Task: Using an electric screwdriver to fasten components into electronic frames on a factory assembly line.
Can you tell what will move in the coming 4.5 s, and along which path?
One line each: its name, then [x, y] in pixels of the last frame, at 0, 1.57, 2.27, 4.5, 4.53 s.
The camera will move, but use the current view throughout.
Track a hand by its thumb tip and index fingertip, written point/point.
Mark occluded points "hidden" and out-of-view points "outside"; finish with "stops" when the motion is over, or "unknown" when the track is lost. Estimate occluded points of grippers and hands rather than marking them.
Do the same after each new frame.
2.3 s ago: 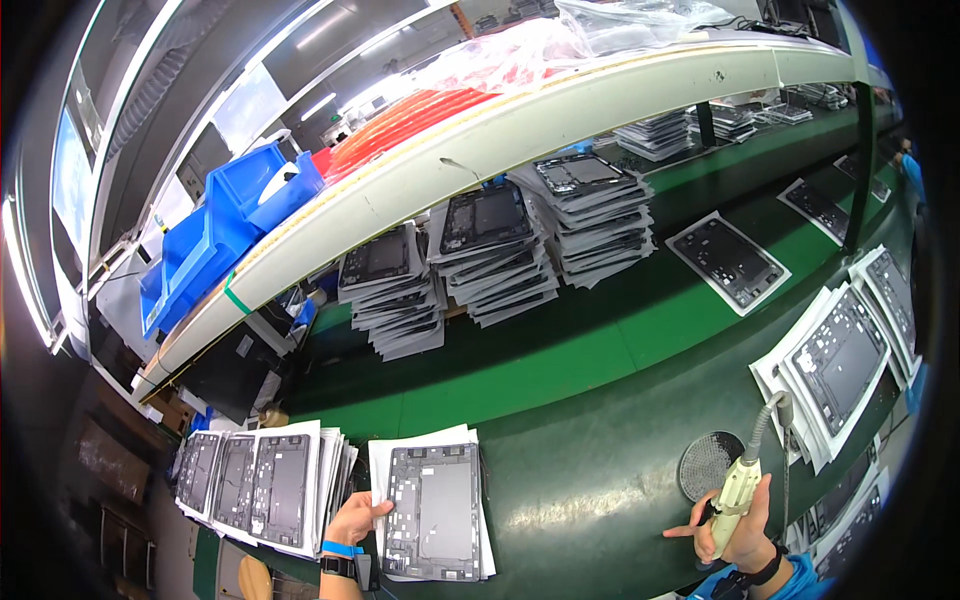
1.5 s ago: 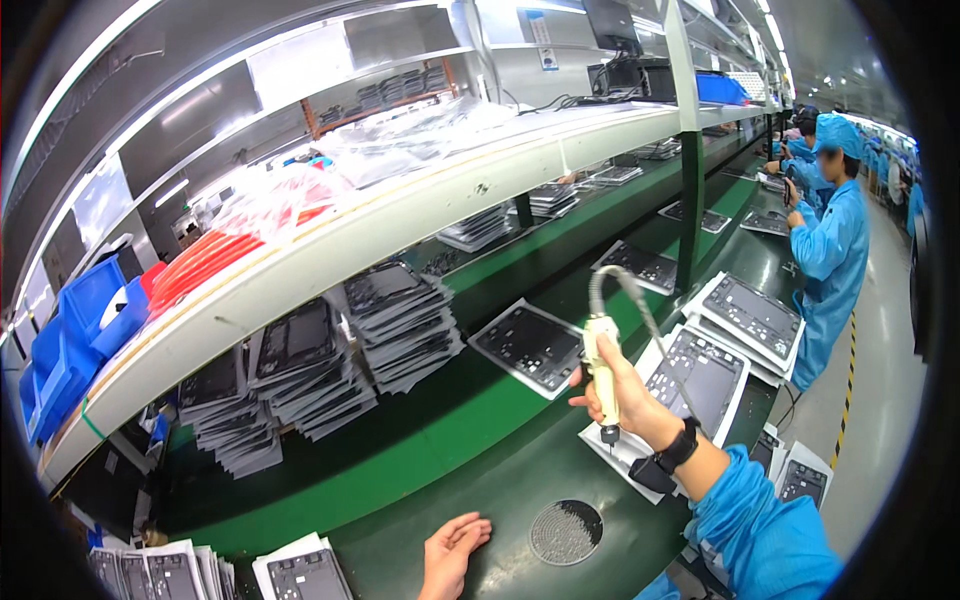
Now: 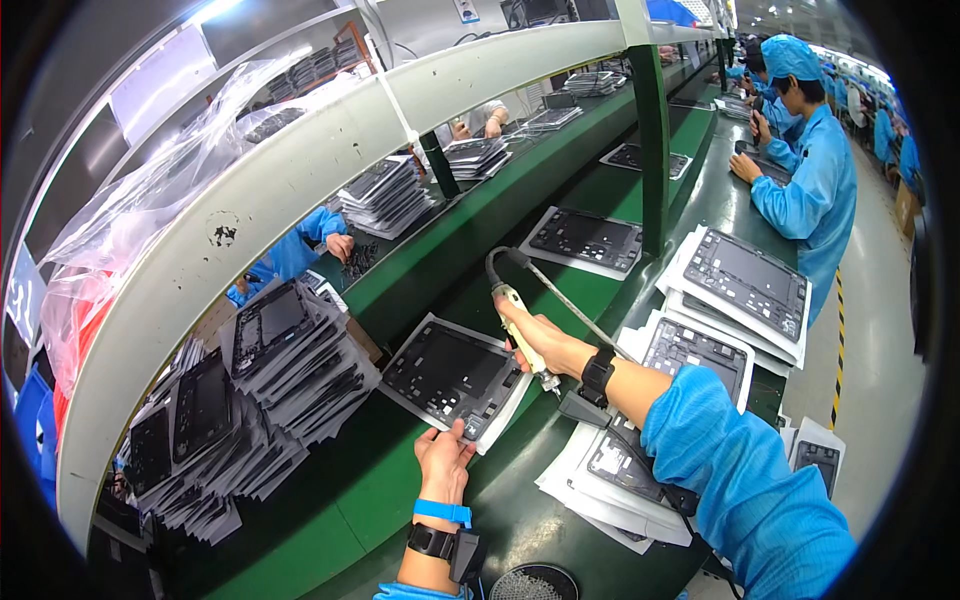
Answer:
cream electric screwdriver: [521, 330] [669, 598] [681, 581] [676, 587] [676, 587]
dark tablet frame on white sheet: [451, 376] outside outside stops
left hand: [456, 422]/[454, 422] outside outside outside outside
right hand: [500, 298]/[510, 341] outside/[642, 582] [697, 597]/[649, 577] outside/[645, 581] outside/[645, 581]

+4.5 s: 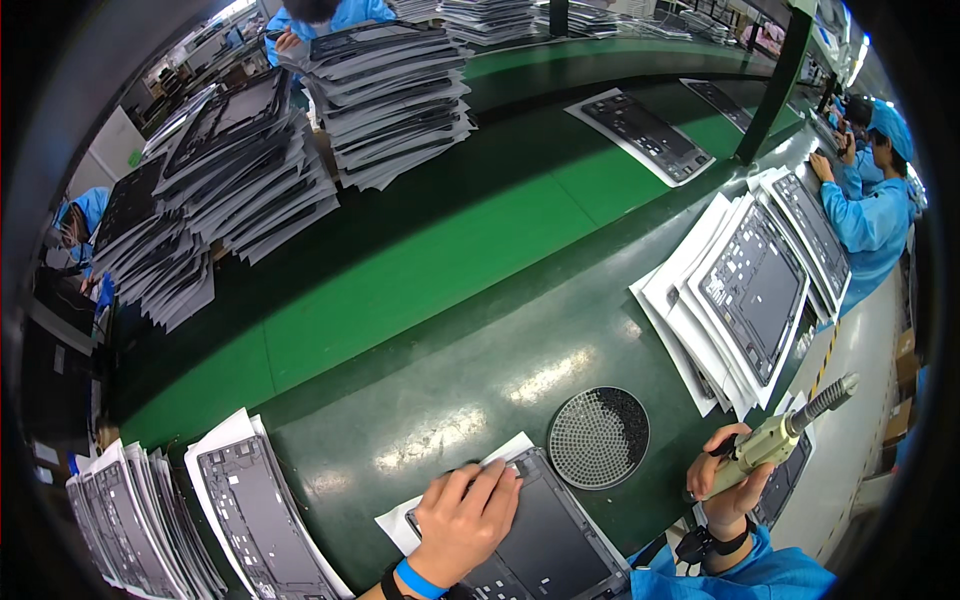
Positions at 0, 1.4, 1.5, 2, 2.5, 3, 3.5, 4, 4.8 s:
cream electric screwdriver: [758, 451] [757, 452] [766, 458] [715, 481] [678, 470] [673, 512] [610, 546] [608, 539] [669, 469]
left hand: [514, 485]/[510, 474] [503, 501]/[506, 477] [511, 510]/[512, 493] [515, 527]/[520, 502] [518, 529]/[519, 503] [518, 529]/[519, 504] [523, 522]/[524, 506] [523, 517]/[514, 510] [513, 528]/[507, 509]
right hand: [778, 470]/[713, 446] [785, 470]/[716, 441] [805, 474]/[726, 446] [766, 533]/[638, 456] [735, 519]/[610, 440] [715, 554]/[618, 482] [550, 528]/[559, 516] [556, 540]/[552, 512] [728, 519]/[606, 429]

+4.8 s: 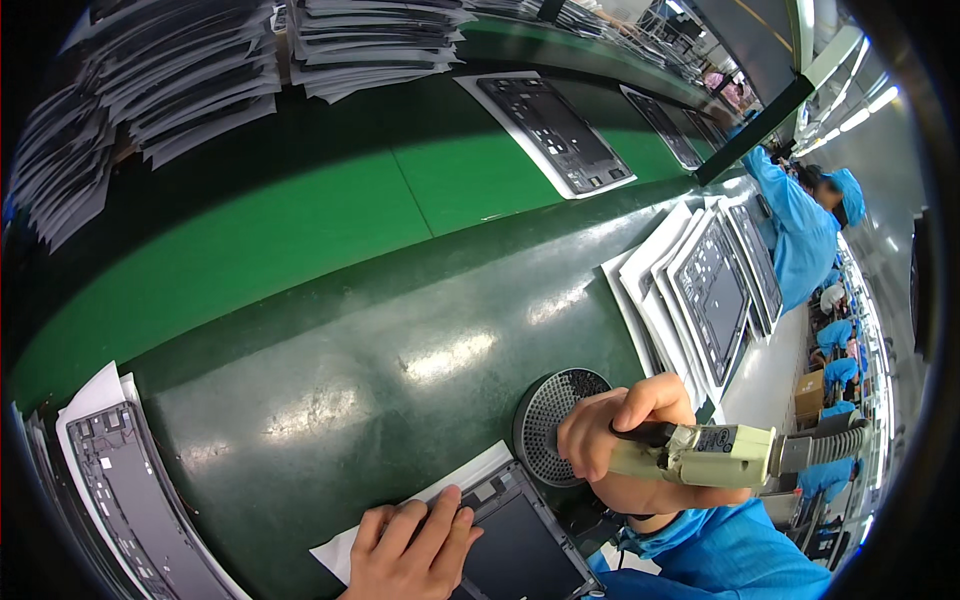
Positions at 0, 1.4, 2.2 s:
cream electric screwdriver: [699, 454] [602, 582] [679, 491]
right hand: [756, 497]/[623, 415] outside/[517, 547] [738, 460]/[629, 517]

